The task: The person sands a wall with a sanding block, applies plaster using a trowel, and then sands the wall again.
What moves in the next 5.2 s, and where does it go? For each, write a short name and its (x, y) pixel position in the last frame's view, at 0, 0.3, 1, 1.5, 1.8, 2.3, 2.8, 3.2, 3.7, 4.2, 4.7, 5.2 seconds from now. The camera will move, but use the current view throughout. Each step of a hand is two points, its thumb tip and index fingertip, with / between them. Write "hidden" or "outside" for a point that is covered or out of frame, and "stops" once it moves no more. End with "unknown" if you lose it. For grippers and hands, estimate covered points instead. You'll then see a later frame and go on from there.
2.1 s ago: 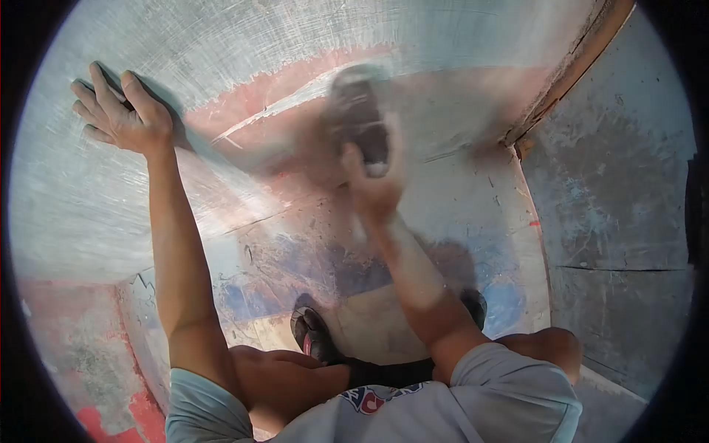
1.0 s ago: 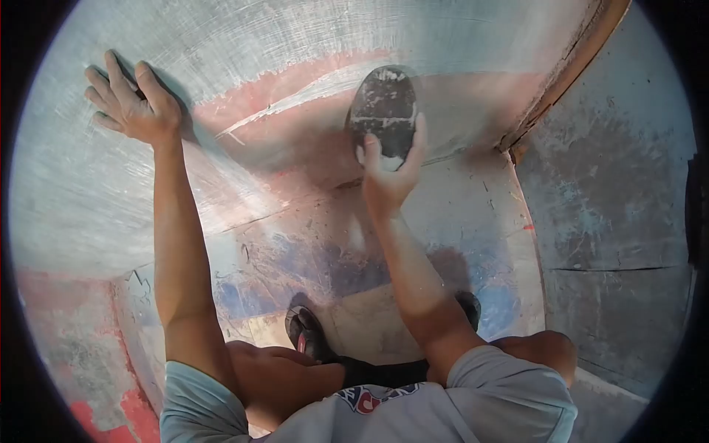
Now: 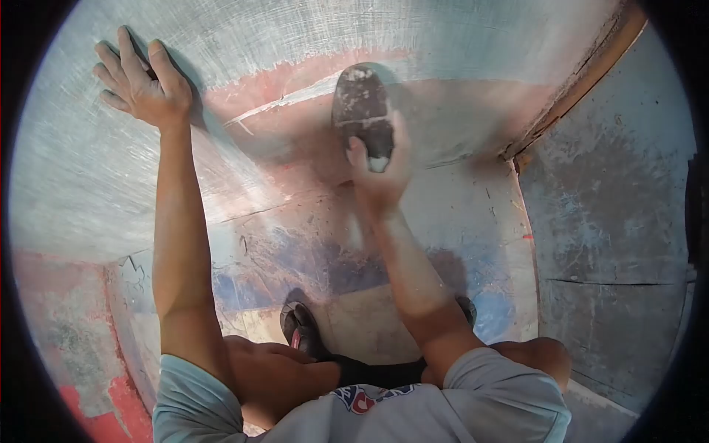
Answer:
dark oval plastering tool with wooden handle: (363, 117) (368, 133) (500, 143) (505, 143) (486, 111) (466, 96) (422, 101) (451, 139) outside (264, 124) (464, 93) (424, 96)
right hand: (344, 148)/(373, 113) (359, 154)/(396, 129) (485, 151)/(506, 153) (493, 154)/(515, 156) (482, 126)/(499, 127) (447, 103)/(465, 110) (414, 117)/(438, 116) (429, 149)/(449, 142) outside (266, 159)/(301, 99) (445, 106)/(489, 103) (412, 118)/(448, 98)

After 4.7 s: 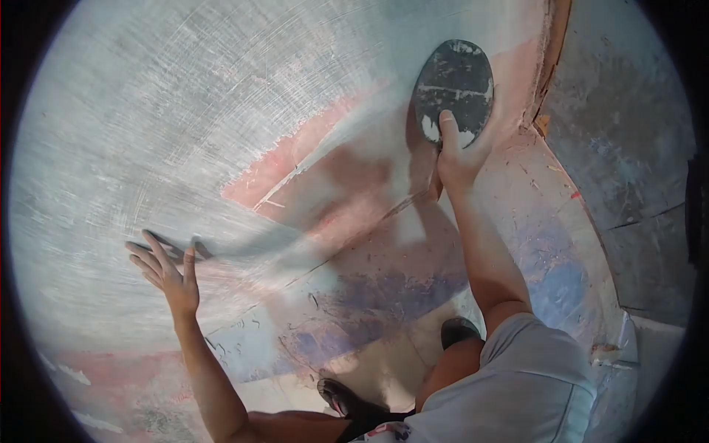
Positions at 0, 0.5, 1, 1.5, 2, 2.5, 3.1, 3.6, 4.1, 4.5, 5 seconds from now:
dark oval plastering tool with wooden handle: (455, 93) (420, 115) (385, 130) (376, 139) (334, 171) (318, 183) (302, 196) (294, 213) (320, 187) (365, 144) (375, 134)
left hand: (191, 249)/(144, 234) (216, 258)/(167, 247) (226, 255)/(167, 247) unknown
right hand: (444, 115)/(484, 91) (418, 142)/(442, 106) (393, 157)/(421, 116) (379, 167)/(409, 126) (346, 197)/(361, 150) (329, 210)/(347, 161) (319, 217)/(332, 169) (309, 232)/(320, 183) (329, 211)/(354, 163) (362, 174)/(395, 136) (370, 164)/(400, 127)

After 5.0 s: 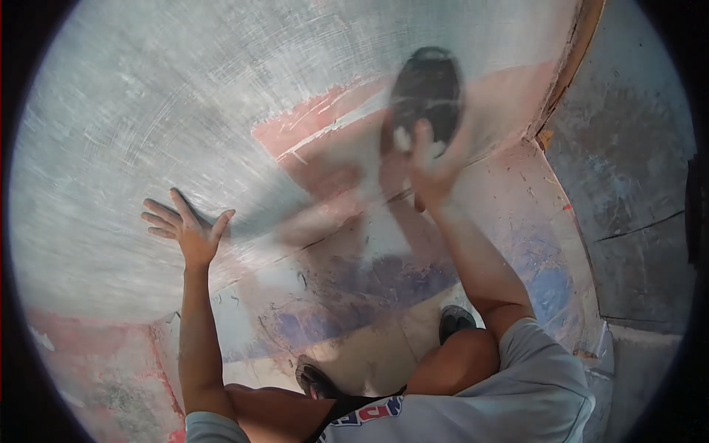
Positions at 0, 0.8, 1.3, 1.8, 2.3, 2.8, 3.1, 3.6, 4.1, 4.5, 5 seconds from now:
dark oval plastering tool with wooden handle: (427, 102) (352, 146) (360, 138) (346, 146) (361, 136) (363, 134) (437, 97) (435, 93) (419, 98) (347, 146) (359, 138)
right hand: (419, 127)/(448, 101) (371, 167)/(381, 128) (377, 159)/(399, 119) (362, 169)/(376, 129) (362, 166)/(400, 121) (361, 162)/(400, 119) (403, 126)/(449, 97) (414, 119)/(459, 96) (409, 123)/(443, 95) (361, 170)/(376, 125) (373, 158)/(403, 119)

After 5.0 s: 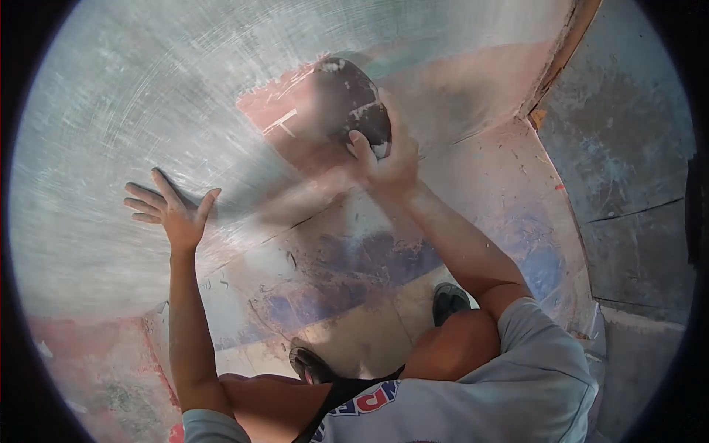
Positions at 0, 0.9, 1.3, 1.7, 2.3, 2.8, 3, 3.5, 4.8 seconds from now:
dark oval plastering tool with wooden handle: (351, 107) (462, 70) (480, 71) (392, 97) (403, 89) (362, 111) (461, 68) (463, 69) (407, 92)
right hand: (366, 128)/(398, 87) (446, 87)/(480, 74) (464, 84)/(500, 70) (401, 119)/(433, 81) (404, 117)/(437, 80) (371, 135)/(398, 91) (442, 88)/(481, 68) (450, 84)/(477, 71) (411, 110)/(445, 78)

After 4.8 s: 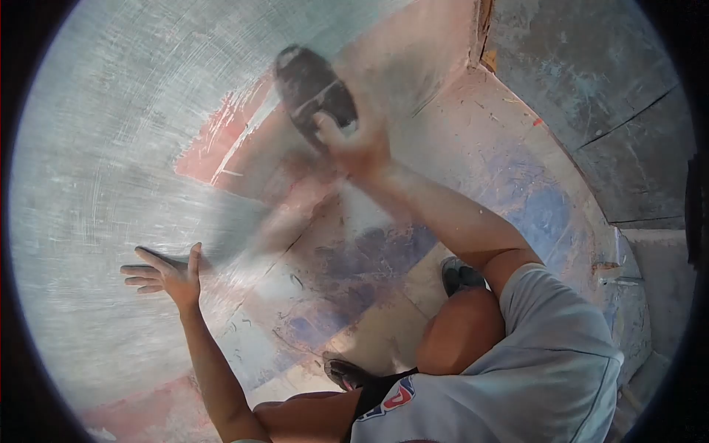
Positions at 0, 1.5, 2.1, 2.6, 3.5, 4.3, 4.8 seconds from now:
dark oval plastering tool with wooden handle: (316, 95) (332, 80) (303, 113) (304, 107) (345, 69) (318, 94) (310, 93)
right hand: (328, 110)/(348, 64) (335, 100)/(359, 58) (319, 124)/(325, 78) (325, 112)/(340, 66) (343, 90)/(367, 53) (326, 112)/(338, 71) (326, 102)/(339, 62)

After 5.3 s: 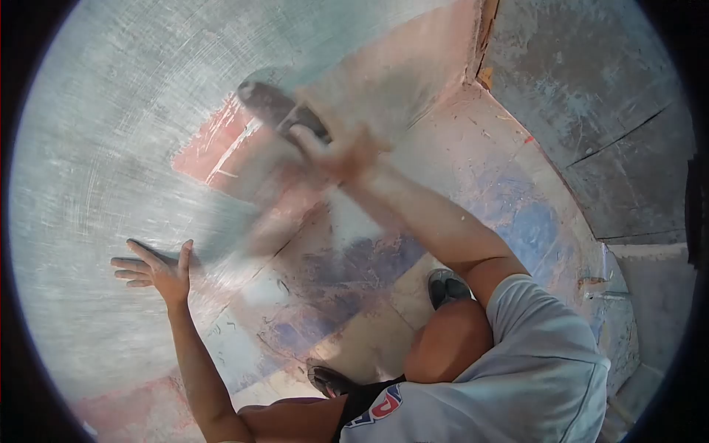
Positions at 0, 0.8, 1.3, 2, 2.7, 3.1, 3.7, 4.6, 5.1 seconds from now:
dark oval plastering tool with wooden handle: (285, 114) (296, 112) (312, 86) (289, 105) (294, 103) (300, 104) (303, 116) (300, 105) (309, 124)
right hand: (302, 129)/(313, 88) (305, 118)/(327, 80) (314, 113)/(330, 76) (301, 129)/(317, 87) (305, 125)/(310, 97) (312, 120)/(315, 91) (312, 131)/(313, 106) (313, 124)/(315, 97) (318, 131)/(319, 106)

